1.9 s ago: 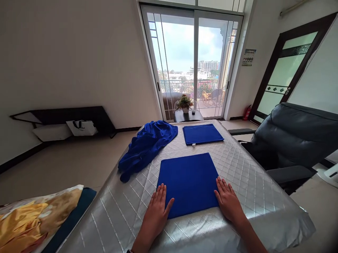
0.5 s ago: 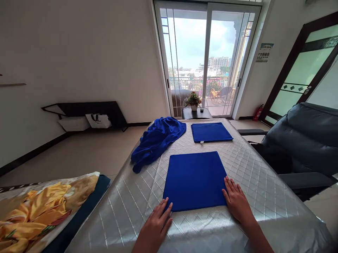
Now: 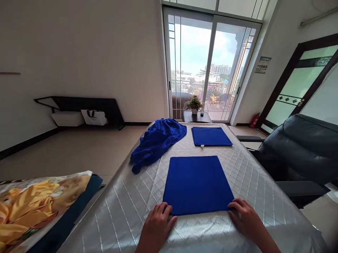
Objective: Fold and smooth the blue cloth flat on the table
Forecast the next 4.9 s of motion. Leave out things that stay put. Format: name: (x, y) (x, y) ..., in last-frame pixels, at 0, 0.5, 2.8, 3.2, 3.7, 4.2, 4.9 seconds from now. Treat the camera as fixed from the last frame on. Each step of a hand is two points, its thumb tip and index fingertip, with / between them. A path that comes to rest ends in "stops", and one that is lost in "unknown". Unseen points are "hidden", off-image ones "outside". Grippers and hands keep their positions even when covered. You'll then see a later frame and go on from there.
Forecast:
folded blue cloth: (198, 183) (198, 183) (227, 188) (214, 116) (210, 134) stops
left hand: (174, 215)/(172, 210) (173, 213)/(177, 212) (190, 155)/(188, 156) (195, 100)/(195, 101) (196, 141)/(198, 141) (196, 144)/(197, 145) (168, 144)/(169, 143)

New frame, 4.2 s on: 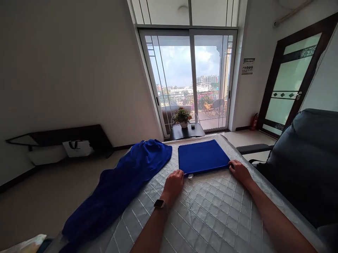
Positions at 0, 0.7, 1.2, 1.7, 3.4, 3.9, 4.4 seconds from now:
long blue cloth with white tag: (127, 179) (108, 185) (72, 218) hidden hidden hidden hidden
left hand: (183, 175)/(185, 176) (141, 183)/(143, 181) unknown
right hand: (231, 166)/(228, 165) (221, 171)/(218, 163) (222, 170)/(220, 164) (212, 183)/(208, 179) unknown

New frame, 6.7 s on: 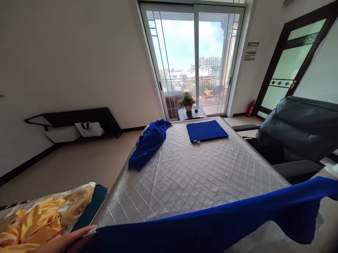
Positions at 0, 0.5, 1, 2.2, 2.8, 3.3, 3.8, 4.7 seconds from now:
long blue cloth with white tag: hidden hidden (210, 201) (201, 181) (201, 184) (200, 183) (200, 184) (198, 181)

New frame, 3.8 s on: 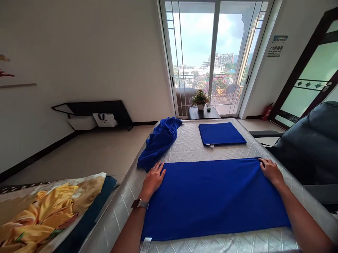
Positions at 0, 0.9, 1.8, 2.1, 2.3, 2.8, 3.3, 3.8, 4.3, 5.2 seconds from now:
right hand: (261, 163)/(259, 159) (178, 179)/(179, 168) (188, 173)/(190, 163) (197, 172)/(199, 163) (214, 169)/(215, 160) (248, 164)/(250, 157) (250, 163)/(252, 156) (251, 164)/(253, 157) (195, 171)/(196, 161) (253, 164)/(255, 158)

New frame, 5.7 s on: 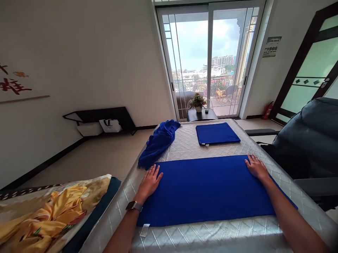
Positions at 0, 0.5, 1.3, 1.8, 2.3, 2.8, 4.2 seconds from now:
left hand: (161, 175)/(159, 167) (162, 199)/(159, 185) (161, 199)/(159, 185) (159, 201)/(161, 187) (158, 202)/(161, 189) (155, 188)/(152, 178) (164, 169)/(162, 161)
right hand: (246, 160)/(248, 154) (223, 168)/(224, 159) (191, 192)/(196, 178) (230, 188)/(236, 176) (261, 189)/(267, 178) (262, 186)/(269, 177) (241, 159)/(245, 154)

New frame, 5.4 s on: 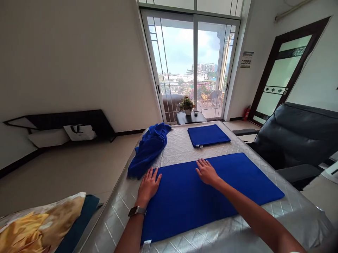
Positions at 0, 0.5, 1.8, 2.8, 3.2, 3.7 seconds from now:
right hand: (197, 168)/(197, 160) (187, 174)/(187, 165) (240, 159)/(240, 153) (163, 182)/(168, 169) (163, 182)/(168, 169) (164, 179)/(169, 168)

